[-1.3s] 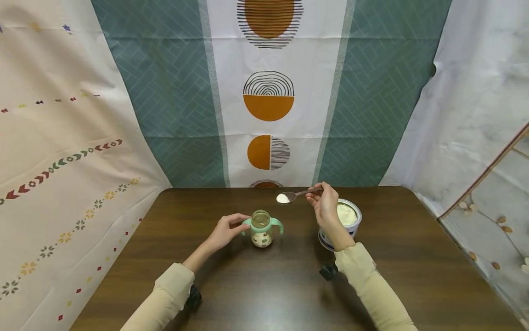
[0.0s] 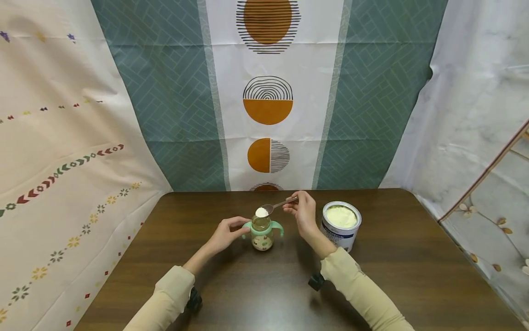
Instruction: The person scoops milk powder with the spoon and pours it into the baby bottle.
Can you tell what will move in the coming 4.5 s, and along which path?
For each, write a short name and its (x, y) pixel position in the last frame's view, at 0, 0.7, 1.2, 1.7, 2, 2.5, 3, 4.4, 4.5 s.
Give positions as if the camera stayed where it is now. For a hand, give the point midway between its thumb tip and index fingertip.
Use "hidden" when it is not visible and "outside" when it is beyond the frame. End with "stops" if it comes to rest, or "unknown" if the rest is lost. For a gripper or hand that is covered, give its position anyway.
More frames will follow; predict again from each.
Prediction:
translucent brown spoon: (276, 205) (272, 210) (269, 213) (268, 215) (265, 219) (265, 221) (265, 221) (275, 210) (275, 210)
left hand: (249, 227) (250, 226) (257, 225) (260, 225) stops
right hand: (293, 195) (285, 196) (276, 199) (271, 202) (268, 207) (265, 213) (265, 216) (283, 197) (285, 195)

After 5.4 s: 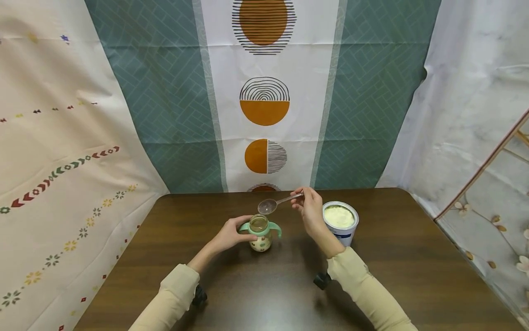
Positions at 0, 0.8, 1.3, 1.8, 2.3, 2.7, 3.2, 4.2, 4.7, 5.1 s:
translucent brown spoon: (280, 201) (304, 190) (319, 186) (334, 187) (347, 189) (353, 192) (352, 197) (346, 212) (339, 216) (336, 214)
right hand: (297, 190) (323, 181) (339, 178) (354, 179) (369, 181) (377, 182) (374, 182) (350, 196) (342, 202) (341, 201)

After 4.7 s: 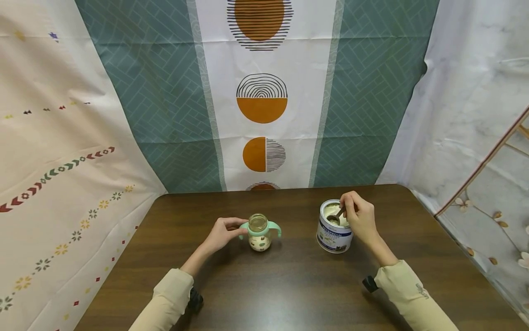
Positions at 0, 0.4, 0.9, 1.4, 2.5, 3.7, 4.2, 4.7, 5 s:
translucent brown spoon: (339, 214) (336, 213) (339, 208) (344, 205) (344, 193) (330, 190) (321, 191) (310, 193) (305, 195)
right hand: (342, 200) (341, 199) (351, 191) (362, 188) (365, 185) (351, 183) (341, 183) (329, 184) (324, 186)

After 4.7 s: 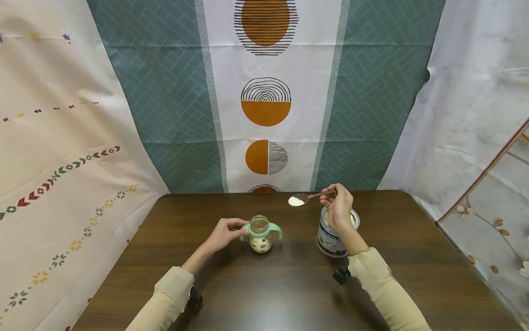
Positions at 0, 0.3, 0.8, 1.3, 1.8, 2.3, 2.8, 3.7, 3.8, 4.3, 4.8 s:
translucent brown spoon: (312, 196) (307, 198) (299, 201) (292, 204) (284, 207) (279, 209) (276, 211) (272, 213) (271, 213) (268, 216) (264, 222)
right hand: (331, 188) (326, 189) (317, 192) (309, 194) (301, 195) (295, 197) (291, 198) (282, 198) (281, 198) (274, 206) (265, 223)

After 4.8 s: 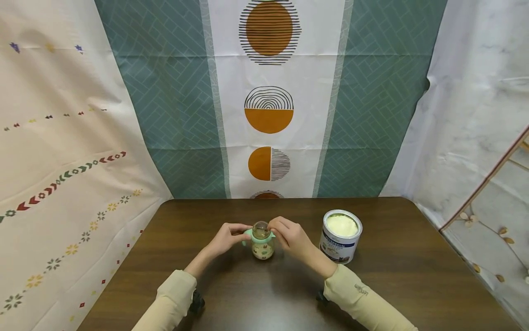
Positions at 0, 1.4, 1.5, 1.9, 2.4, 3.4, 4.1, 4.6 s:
translucent brown spoon: (265, 228) (272, 222) (274, 220) (278, 217) (292, 207) (316, 197) (322, 200) (332, 200)
right hand: (267, 230) (284, 212) (287, 209) (295, 204) (314, 196) (338, 188) (343, 190) (355, 191)

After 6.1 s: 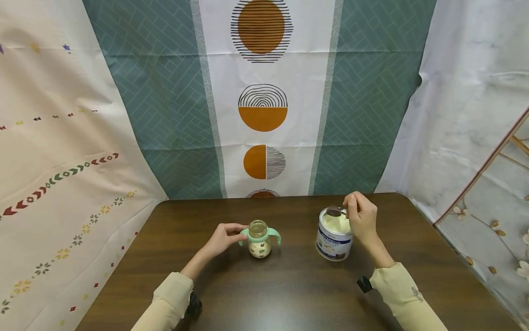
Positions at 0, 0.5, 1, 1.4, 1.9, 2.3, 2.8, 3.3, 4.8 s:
translucent brown spoon: (341, 211) (335, 215) (332, 219) (331, 220) (334, 219) (338, 216) (342, 216) (344, 216) (347, 210)
right hand: (346, 200) (335, 211) (334, 212) (333, 211) (340, 208) (353, 201) (360, 204) (363, 206) (369, 203)

